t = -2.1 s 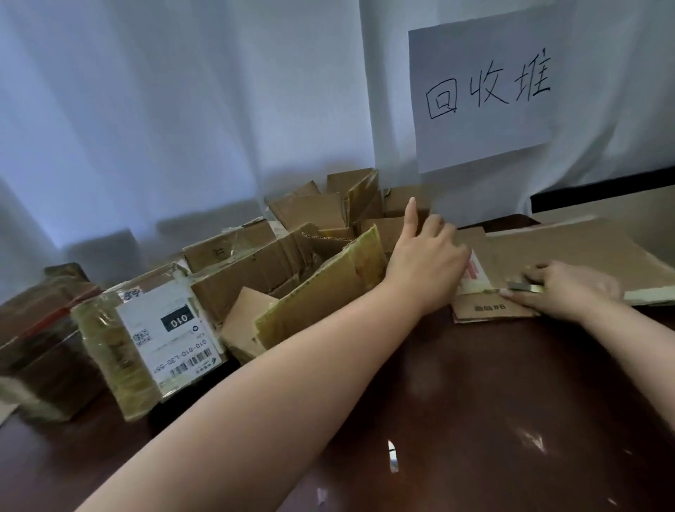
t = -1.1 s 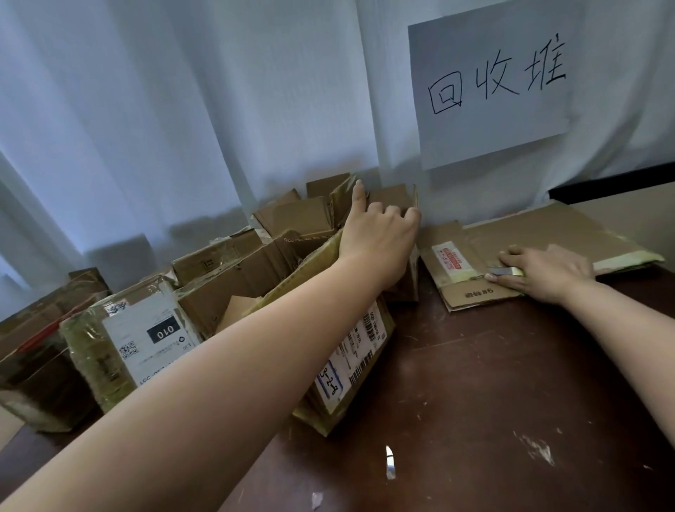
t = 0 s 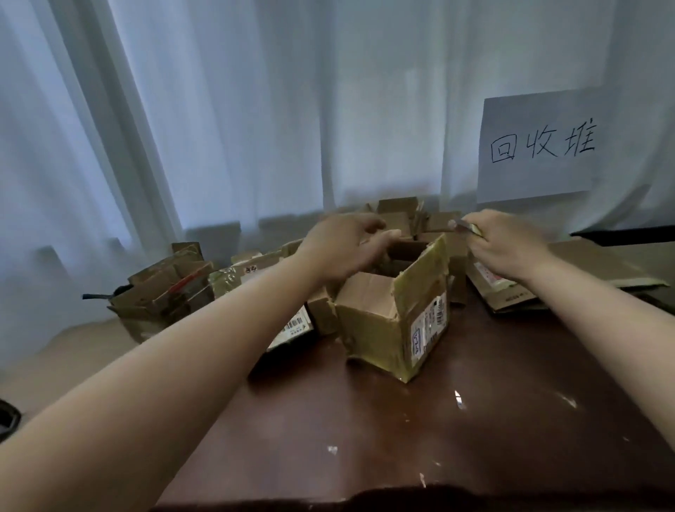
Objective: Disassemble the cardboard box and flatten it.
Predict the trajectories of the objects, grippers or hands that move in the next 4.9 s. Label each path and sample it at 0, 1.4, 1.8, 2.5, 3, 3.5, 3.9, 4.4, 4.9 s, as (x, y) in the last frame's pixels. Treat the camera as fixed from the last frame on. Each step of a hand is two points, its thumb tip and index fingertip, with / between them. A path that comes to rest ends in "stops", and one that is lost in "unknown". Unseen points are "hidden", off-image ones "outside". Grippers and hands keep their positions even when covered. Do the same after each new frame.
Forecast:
yellow utility knife: (467, 227) (494, 310) (488, 298) (545, 409) (527, 424) (519, 400) (455, 412) (408, 442) (545, 439)
cardboard box with yellow tape and blue-marked label: (388, 306) (425, 365) (424, 374) (427, 371) (429, 376) (426, 370) (425, 368) (424, 367) (411, 372)
left hand: (399, 233)/(386, 224) (358, 303)/(346, 299) (435, 381)/(447, 330) (449, 357)/(453, 338) (447, 370)/(451, 332) (455, 357)/(453, 330) (458, 355)/(455, 327) (456, 361)/(453, 329) (444, 371)/(444, 313)
right hand: (455, 226)/(466, 246) (467, 304)/(493, 317) (482, 311)/(481, 286) (562, 415)/(544, 426) (533, 441)/(514, 430) (517, 424)/(502, 404) (456, 431)/(439, 418) (415, 456)/(397, 458) (547, 443)/(534, 456)

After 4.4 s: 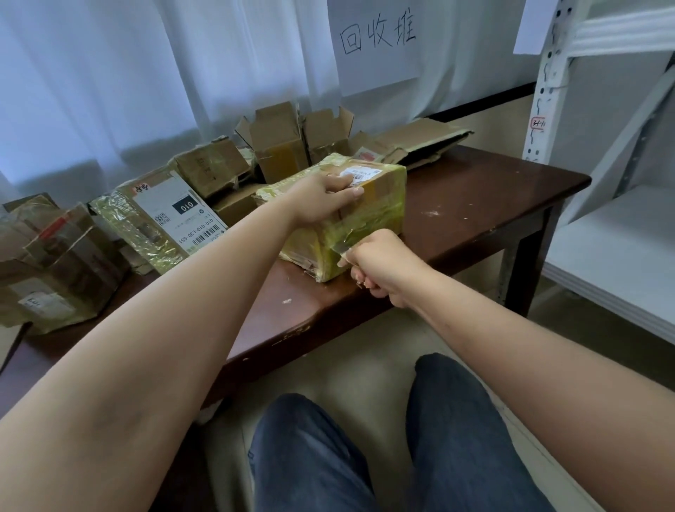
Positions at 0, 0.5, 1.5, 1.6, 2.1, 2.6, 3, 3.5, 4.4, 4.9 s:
yellow utility knife: (344, 253) (425, 222) (415, 236) (439, 217) (429, 216) (416, 221) (401, 217) (425, 235) (415, 204) (404, 190)
cardboard box with yellow tape and blue-marked label: (340, 216) (333, 216) (337, 219) (342, 215) (373, 200) (357, 202) (355, 204) (356, 203) (374, 201) (371, 195)
left hand: (361, 191)/(352, 179) (355, 193)/(343, 164) (364, 188)/(358, 168) (377, 179)/(361, 165) (385, 185)/(385, 169) (397, 176)/(386, 164) (397, 174)/(385, 166) (404, 184)/(384, 165) (335, 237)/(335, 198) (343, 203)/(349, 138)
right hand: (351, 260)/(340, 267) (426, 224)/(421, 235) (418, 227)/(414, 232) (438, 214)/(438, 223) (425, 214)/(422, 219) (415, 221)/(415, 215) (405, 234)/(405, 211) (428, 235)/(427, 233) (401, 224)/(414, 165) (399, 208)/(403, 157)

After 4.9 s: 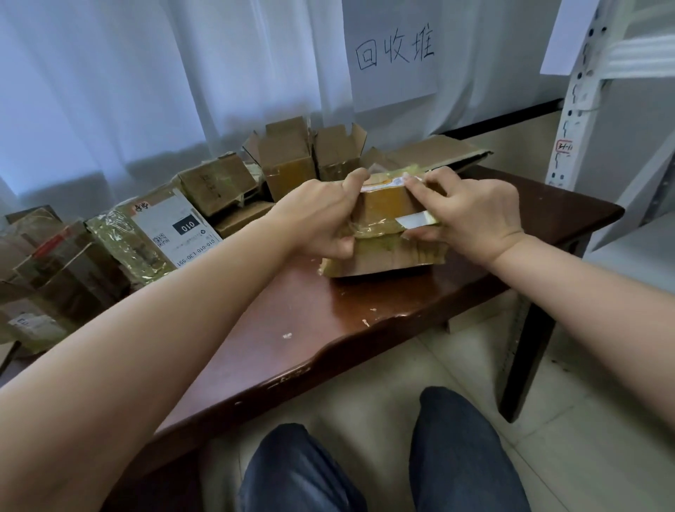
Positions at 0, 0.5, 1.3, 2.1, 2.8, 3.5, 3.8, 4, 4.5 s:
yellow utility knife: (419, 220) (423, 178) (443, 190) (431, 166) (385, 302) (398, 211) (399, 228) (409, 235) (455, 232)
cardboard box with yellow tape and blue-marked label: (382, 224) (383, 195) (377, 232) (366, 221) (361, 236) (359, 228) (356, 234) (355, 229) (360, 228)
left hand: (351, 231)/(360, 163) (381, 186)/(369, 139) (372, 209)/(353, 222) (350, 189)/(384, 164) (353, 225)/(365, 186) (355, 227)/(374, 179) (333, 240)/(358, 182) (328, 243)/(322, 156) (313, 248)/(290, 191)
right hand: (412, 239)/(418, 184) (409, 195)/(422, 148) (410, 206)/(415, 193) (403, 170)/(422, 176) (388, 304)/(358, 292) (363, 236)/(421, 184) (373, 245)/(420, 204) (384, 242)/(406, 214) (434, 230)/(426, 231)

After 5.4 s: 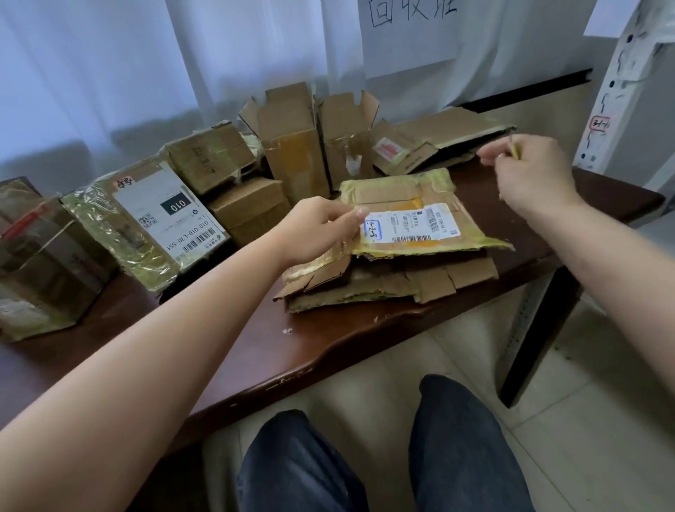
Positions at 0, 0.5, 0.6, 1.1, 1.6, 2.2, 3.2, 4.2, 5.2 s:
yellow utility knife: (514, 149) (400, 237) (398, 237) (415, 224) (415, 213) (452, 213) (469, 93) (461, 122) (304, 173)
cardboard box with yellow tape and blue-marked label: (395, 241) (375, 244) (374, 244) (380, 246) (383, 242) (399, 235) (447, 95) (441, 117) (470, 113)
left hand: (367, 204)/(363, 226) (397, 261)/(372, 216) (398, 261)/(373, 219) (392, 268)/(376, 219) (394, 255)/(377, 206) (370, 253)/(321, 204) (414, 128)/(406, 108) (436, 140)/(422, 130) (232, 238)/(231, 214)
right hand: (502, 156)/(475, 154) (392, 239)/(386, 215) (391, 238)/(385, 216) (406, 225)/(403, 205) (423, 215)/(413, 189) (465, 229)/(470, 203) (477, 100)/(472, 86) (471, 127)/(460, 119) (296, 176)/(315, 190)

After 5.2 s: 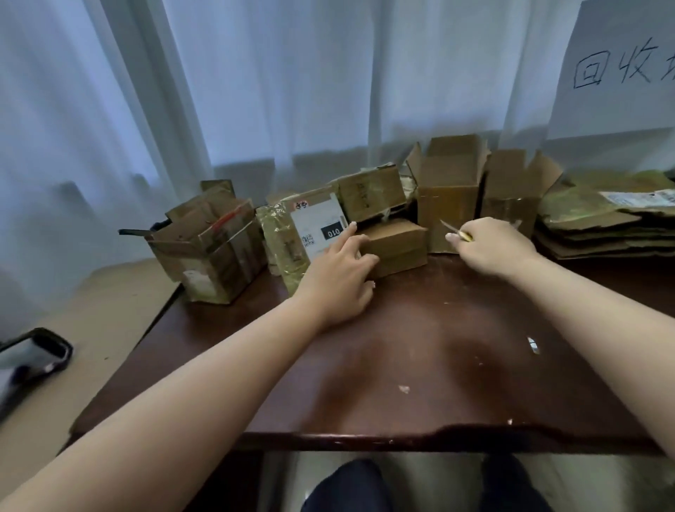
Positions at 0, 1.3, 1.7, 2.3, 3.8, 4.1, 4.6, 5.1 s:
yellow utility knife: (458, 232) (540, 218) outside (587, 266) (557, 313) (507, 336) (483, 364) (638, 339)
brown cardboard box with white label: (447, 192) (447, 109) (509, 262) (464, 305) (472, 295) (470, 294) (469, 293) (489, 306)
left hand: (371, 277)/(374, 253) (470, 190)/(459, 138) (458, 257)/(428, 186) (475, 276)/(469, 235) (522, 284)/(499, 250) (524, 284)/(497, 253) (525, 289)/(495, 256) (485, 319)/(507, 271)
right hand: (447, 232)/(466, 252) (529, 214)/(537, 239) outside/(662, 193) (570, 269)/(589, 256) (562, 317)/(561, 313) (507, 335)/(503, 349) (495, 369)/(487, 377) (639, 335)/(627, 343)

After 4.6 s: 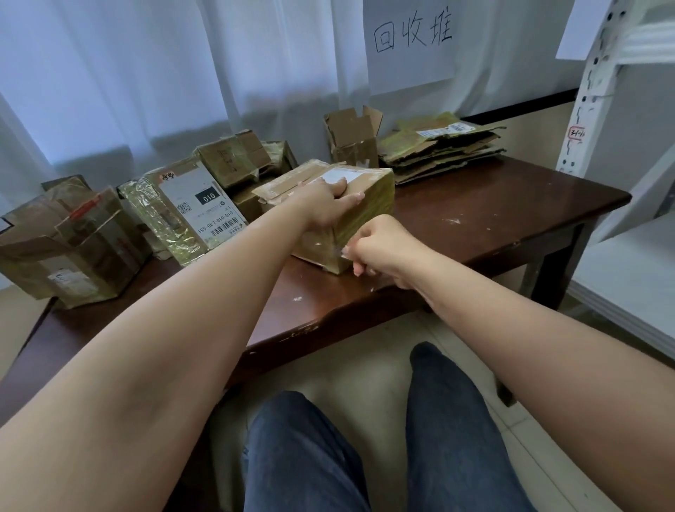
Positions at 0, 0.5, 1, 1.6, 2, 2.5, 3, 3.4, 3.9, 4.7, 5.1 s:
yellow utility knife: (346, 254) (433, 210) (427, 215) (420, 213) (414, 223) (432, 216) (441, 211) (459, 222) (453, 223) (490, 220) hidden
brown cardboard box with white label: (332, 214) (347, 218) (348, 217) (347, 217) (348, 217) (357, 216) (377, 210) (379, 203) (378, 204) (382, 200) (396, 213)
left hand: (362, 195)/(344, 182) (341, 223)/(351, 188) (338, 219)/(350, 189) (337, 220)/(351, 189) (339, 219)/(350, 187) (367, 204)/(358, 183) (365, 221)/(370, 186) (413, 198)/(388, 189) (412, 198)/(390, 187) (437, 190)/(401, 184) (371, 231)/(367, 192)
right hand: (354, 254)/(351, 263) (432, 207)/(429, 215) (422, 212)/(420, 215) (424, 213)/(421, 211) (421, 224)/(418, 218) (435, 215)/(435, 217) (443, 214)/(441, 209) (460, 223)/(461, 218) (456, 222)/(452, 209) (495, 222)/(491, 218) (436, 202)/(457, 168)

